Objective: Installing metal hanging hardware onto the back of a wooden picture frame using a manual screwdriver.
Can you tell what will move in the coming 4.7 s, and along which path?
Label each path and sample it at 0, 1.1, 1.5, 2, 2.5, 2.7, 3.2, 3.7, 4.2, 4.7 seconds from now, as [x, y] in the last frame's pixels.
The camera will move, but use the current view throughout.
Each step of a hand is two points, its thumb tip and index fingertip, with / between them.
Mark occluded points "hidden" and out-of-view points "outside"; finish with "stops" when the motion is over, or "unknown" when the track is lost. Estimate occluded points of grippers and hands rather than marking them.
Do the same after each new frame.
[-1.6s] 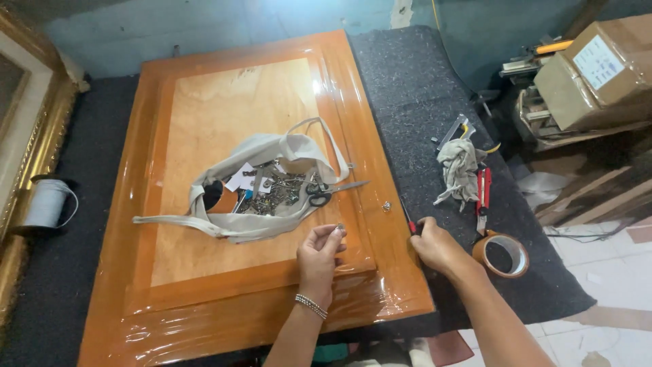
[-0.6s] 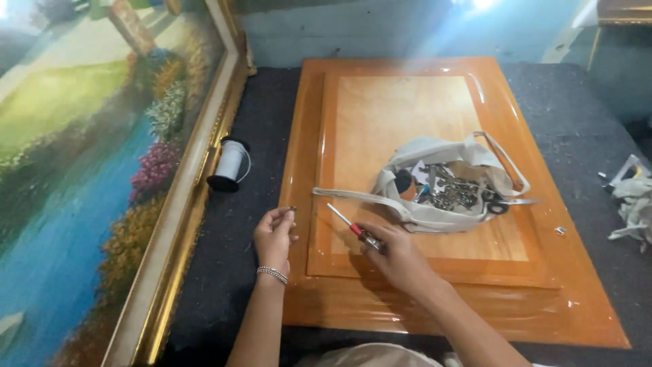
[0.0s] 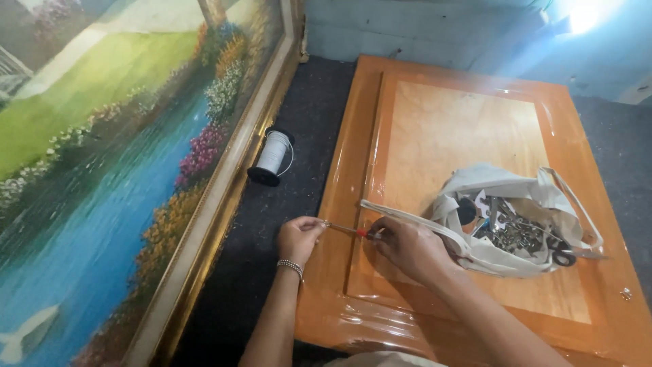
red-collared screwdriver: [362, 233] [452, 240] [385, 215] [341, 202] [336, 200] [334, 200] [337, 204] [341, 208] [346, 207] [343, 201]
small metal hanger with screw: [324, 223] [419, 211] [347, 210] [327, 218] stops
left hand: [324, 227]/[322, 222] [418, 216]/[417, 214] [345, 211]/[345, 208] [323, 217]/[326, 214] stops
right hand: [378, 242]/[372, 230] [460, 255]/[468, 241] [404, 225]/[397, 209] [346, 198]/[342, 198] [340, 197]/[339, 195] [337, 200]/[343, 193] [339, 195]/[343, 198] [342, 202]/[347, 208] [349, 207]/[348, 213] [343, 199]/[342, 202]

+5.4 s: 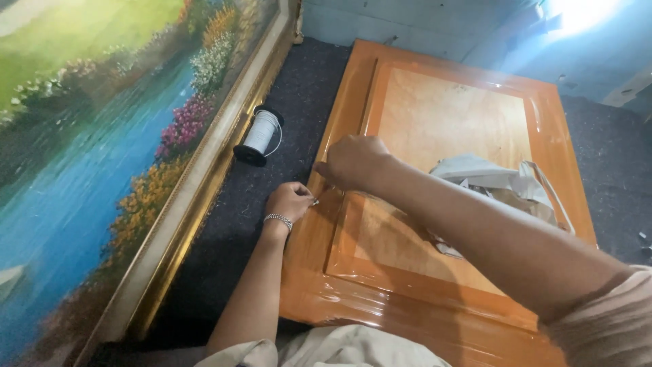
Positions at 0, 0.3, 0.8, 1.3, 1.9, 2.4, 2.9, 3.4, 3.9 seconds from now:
right hand: [319, 172]/[339, 171] [328, 179]/[331, 190] [331, 169]/[337, 173] [324, 164]/[337, 174] [349, 172]/[334, 176] [341, 173]/[328, 181] [342, 172]/[326, 185] [341, 179]/[336, 179] [339, 175]/[335, 176]

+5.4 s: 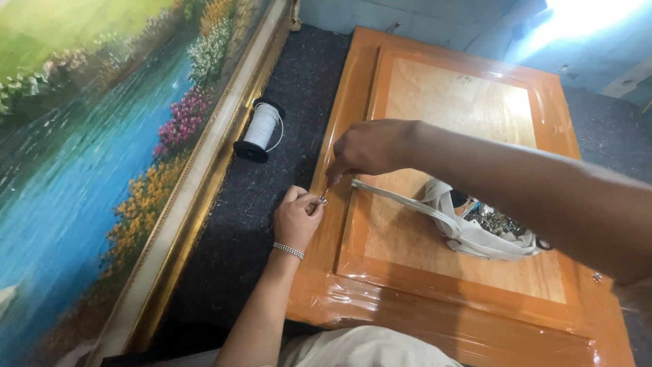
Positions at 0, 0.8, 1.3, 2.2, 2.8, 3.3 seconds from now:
right hand: [341, 176]/[332, 184] [336, 167]/[344, 167] [334, 160]/[329, 161] [351, 151]/[334, 159] [354, 158]/[339, 168] [356, 160]/[333, 159]

